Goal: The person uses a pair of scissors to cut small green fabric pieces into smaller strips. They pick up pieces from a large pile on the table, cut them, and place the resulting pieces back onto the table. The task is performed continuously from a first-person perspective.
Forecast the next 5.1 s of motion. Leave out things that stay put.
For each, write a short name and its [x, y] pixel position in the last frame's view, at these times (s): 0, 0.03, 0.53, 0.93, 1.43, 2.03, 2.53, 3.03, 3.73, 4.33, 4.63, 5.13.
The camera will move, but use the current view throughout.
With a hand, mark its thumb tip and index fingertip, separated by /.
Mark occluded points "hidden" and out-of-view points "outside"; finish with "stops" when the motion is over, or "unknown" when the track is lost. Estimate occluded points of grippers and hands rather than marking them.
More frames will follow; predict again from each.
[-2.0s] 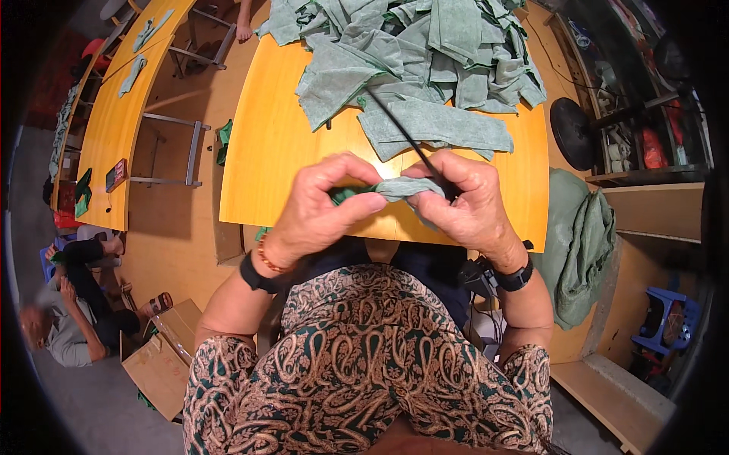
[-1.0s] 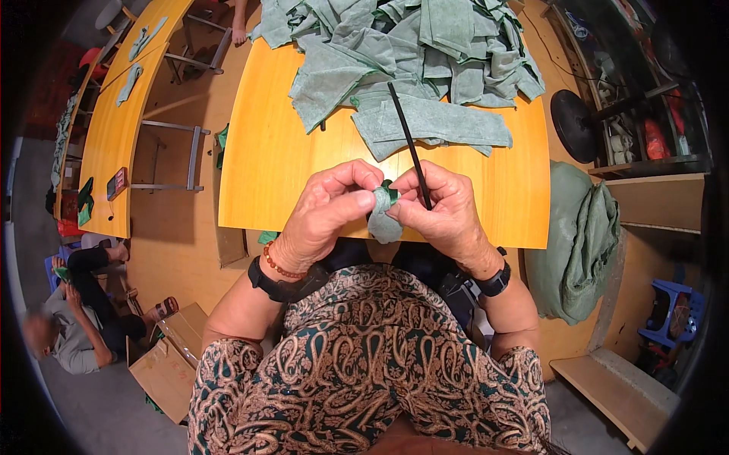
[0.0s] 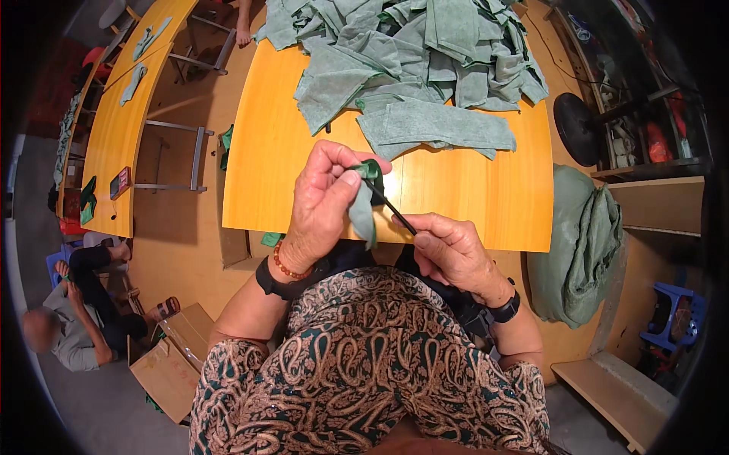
thin black stick: [403, 221] [403, 222] [392, 217] [391, 214] [391, 209] [389, 203] [404, 221] [392, 214] [405, 225] [405, 222] [402, 224] [414, 222]
green fabric piece: [364, 199] [364, 199] [367, 194] [362, 192] [355, 188] [356, 184] [362, 181] [369, 184] [358, 166] [353, 172] [356, 176] [355, 179]
left hand: [353, 171]/[353, 160] [355, 172]/[354, 161] [359, 172]/[349, 169] [349, 167]/[339, 165] [336, 155]/[343, 157] [342, 158]/[352, 151] [345, 154]/[347, 135] [361, 178]/[353, 151] [339, 161]/[338, 163] [342, 167]/[335, 151] [355, 179]/[352, 158] [355, 189]/[348, 159]
right hand: [418, 238]/[398, 223] [418, 238]/[398, 224] [405, 232]/[387, 226] [392, 213]/[378, 207] [410, 222]/[388, 222] [400, 207]/[380, 206] [418, 229]/[397, 229] [401, 216]/[385, 218] [424, 240]/[406, 230] [416, 235]/[400, 230] [412, 235]/[396, 231] [425, 232]/[412, 231]

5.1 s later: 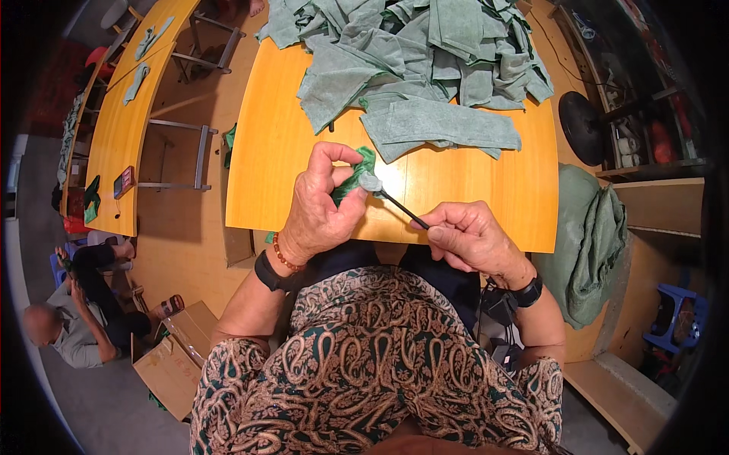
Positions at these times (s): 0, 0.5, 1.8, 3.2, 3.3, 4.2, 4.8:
thin black stick: [419, 222] [405, 213] [386, 196] [400, 212] [409, 211] [393, 199] [398, 204]
green fabric piece: [360, 177] [367, 182] [367, 181] [340, 175] [338, 175] [365, 183] [371, 187]
left hand: [360, 187]/[353, 157] [376, 208]/[374, 192] [347, 155]/[378, 143] [322, 141]/[347, 141] [321, 139]/[344, 139] [349, 154]/[372, 147] [354, 156]/[368, 145]
right hand: [431, 232]/[417, 231] [416, 223]/[404, 222] [390, 204]/[389, 197] [414, 219]/[408, 216] [420, 222]/[414, 218] [408, 206]/[404, 206] [419, 214]/[411, 216]

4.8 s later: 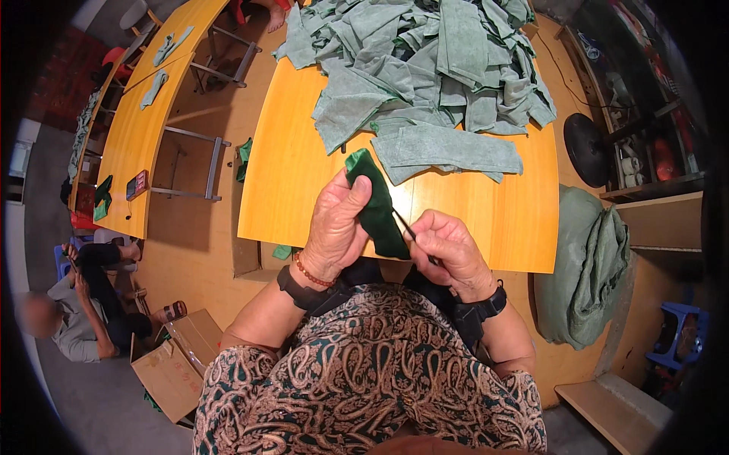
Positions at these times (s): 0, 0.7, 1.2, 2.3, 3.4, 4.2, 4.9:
thin black stick: [403, 224] [403, 230] [403, 235] hidden hidden [406, 250] hidden
green fabric piece: [378, 207] [378, 214] [380, 213] [381, 218] [383, 220] [278, 194] hidden
green fabric piece: [458, 149] [458, 149] [458, 149] [458, 149] [458, 149] [458, 149] [443, 127]
left hand: [364, 178]/[377, 168] [367, 184]/[369, 187] [370, 184]/[372, 187] [358, 180]/[369, 186] [363, 189]/[364, 190] [216, 172]/[238, 163] [214, 200]/[217, 199]
right hand: [423, 234]/[415, 236] [418, 236]/[411, 236] [418, 239]/[410, 240] [418, 240]/[412, 238] [421, 237]/[417, 235] [413, 265]/[406, 255] [483, 145]/[484, 143]

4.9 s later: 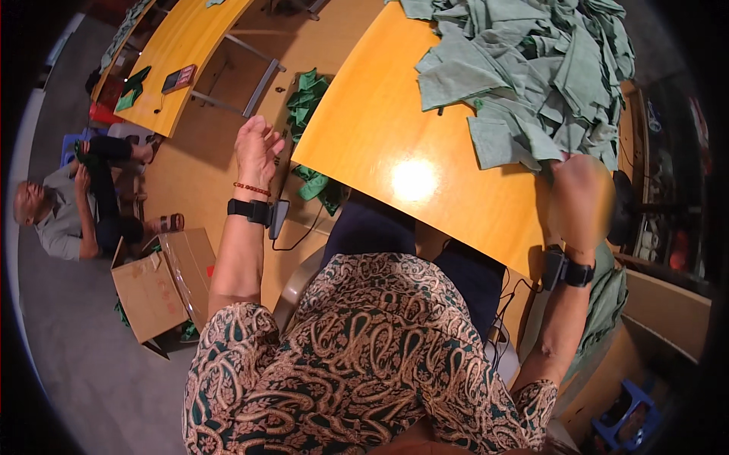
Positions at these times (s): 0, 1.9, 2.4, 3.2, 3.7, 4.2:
thin black stick: hidden [500, 180] [509, 184] [489, 232] [478, 232] [476, 229]
green fabric piece: [533, 132] [486, 212] [489, 205] [475, 186] [476, 191] [474, 192]
left hand: [259, 117]/[263, 117] [477, 198]/[471, 191] [480, 201]/[476, 195] [458, 168]/[465, 144] [459, 171]/[457, 152] [456, 164]/[458, 165]
right hand: [558, 164]/[558, 163] [486, 191]/[484, 190] [488, 198]/[490, 190] [498, 245]/[486, 228] [485, 246]/[473, 231] [481, 240]/[468, 226]

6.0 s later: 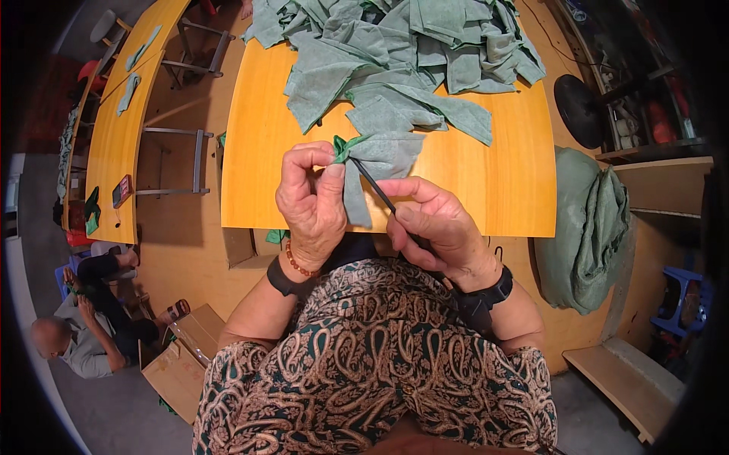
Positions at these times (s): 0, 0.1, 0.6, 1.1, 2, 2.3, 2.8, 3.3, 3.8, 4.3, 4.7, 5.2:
thin black stick: [391, 206] [391, 207] [395, 214] [394, 214] [390, 215] [401, 223] [396, 224] [379, 205] [389, 214] [391, 217] [394, 218] [397, 220]
green fabric piece: [364, 165] [363, 165] [362, 176] [370, 180] [332, 185] [345, 183] [344, 193] [348, 184] [337, 187] [344, 193] [360, 180] [351, 183]
left hand: [338, 165]/[332, 160] [334, 158]/[328, 152] [339, 157]/[335, 153] [346, 175]/[342, 172] [321, 169]/[311, 159] [328, 163]/[322, 157] [323, 162]/[325, 162] [350, 176]/[332, 162] [323, 160]/[314, 151] [331, 166]/[325, 157] [347, 173]/[338, 168] [334, 166]/[329, 163]
right hand: [404, 210]/[381, 191] [403, 213]/[382, 193] [411, 224]/[394, 210] [401, 220]/[389, 215] [414, 236]/[391, 213] [413, 233]/[391, 210] [407, 235]/[387, 212] [393, 219]/[372, 198] [407, 231]/[385, 206] [407, 229]/[385, 212] [386, 213]/[374, 207] [413, 232]/[391, 211]

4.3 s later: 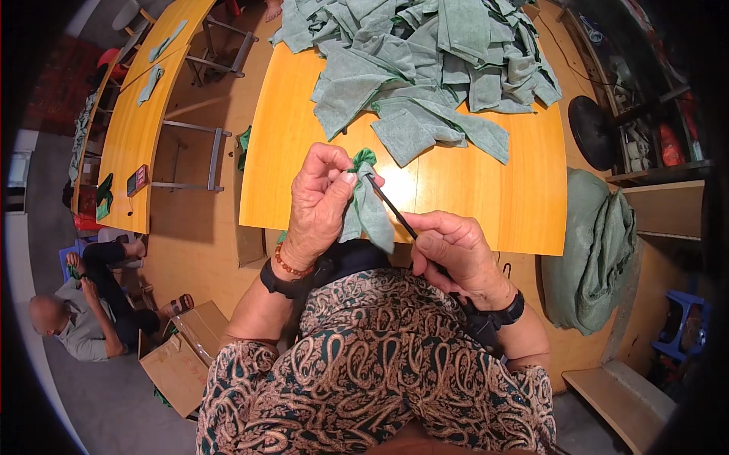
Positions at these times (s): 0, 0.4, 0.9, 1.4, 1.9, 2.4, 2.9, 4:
thin black stick: [409, 229] [412, 230] [415, 231] [412, 229] [399, 215] [419, 222] [409, 217] [412, 225]
green fabric piece: [366, 201] [381, 190] [372, 192] [371, 193] [368, 185] [364, 185] [373, 196] [357, 186]
left hand: [354, 174]/[350, 165] [370, 182]/[360, 177] [356, 174]/[352, 171] [359, 182]/[353, 178] [355, 176]/[342, 168] [357, 181]/[346, 166] [374, 199]/[365, 191] [343, 161]/[349, 151]
right hand: [424, 241]/[403, 223] [404, 224]/[393, 218] [429, 245]/[409, 222] [424, 241]/[406, 220] [404, 225]/[387, 205] [434, 238]/[414, 216] [417, 226]/[400, 210] [427, 244]/[409, 217]

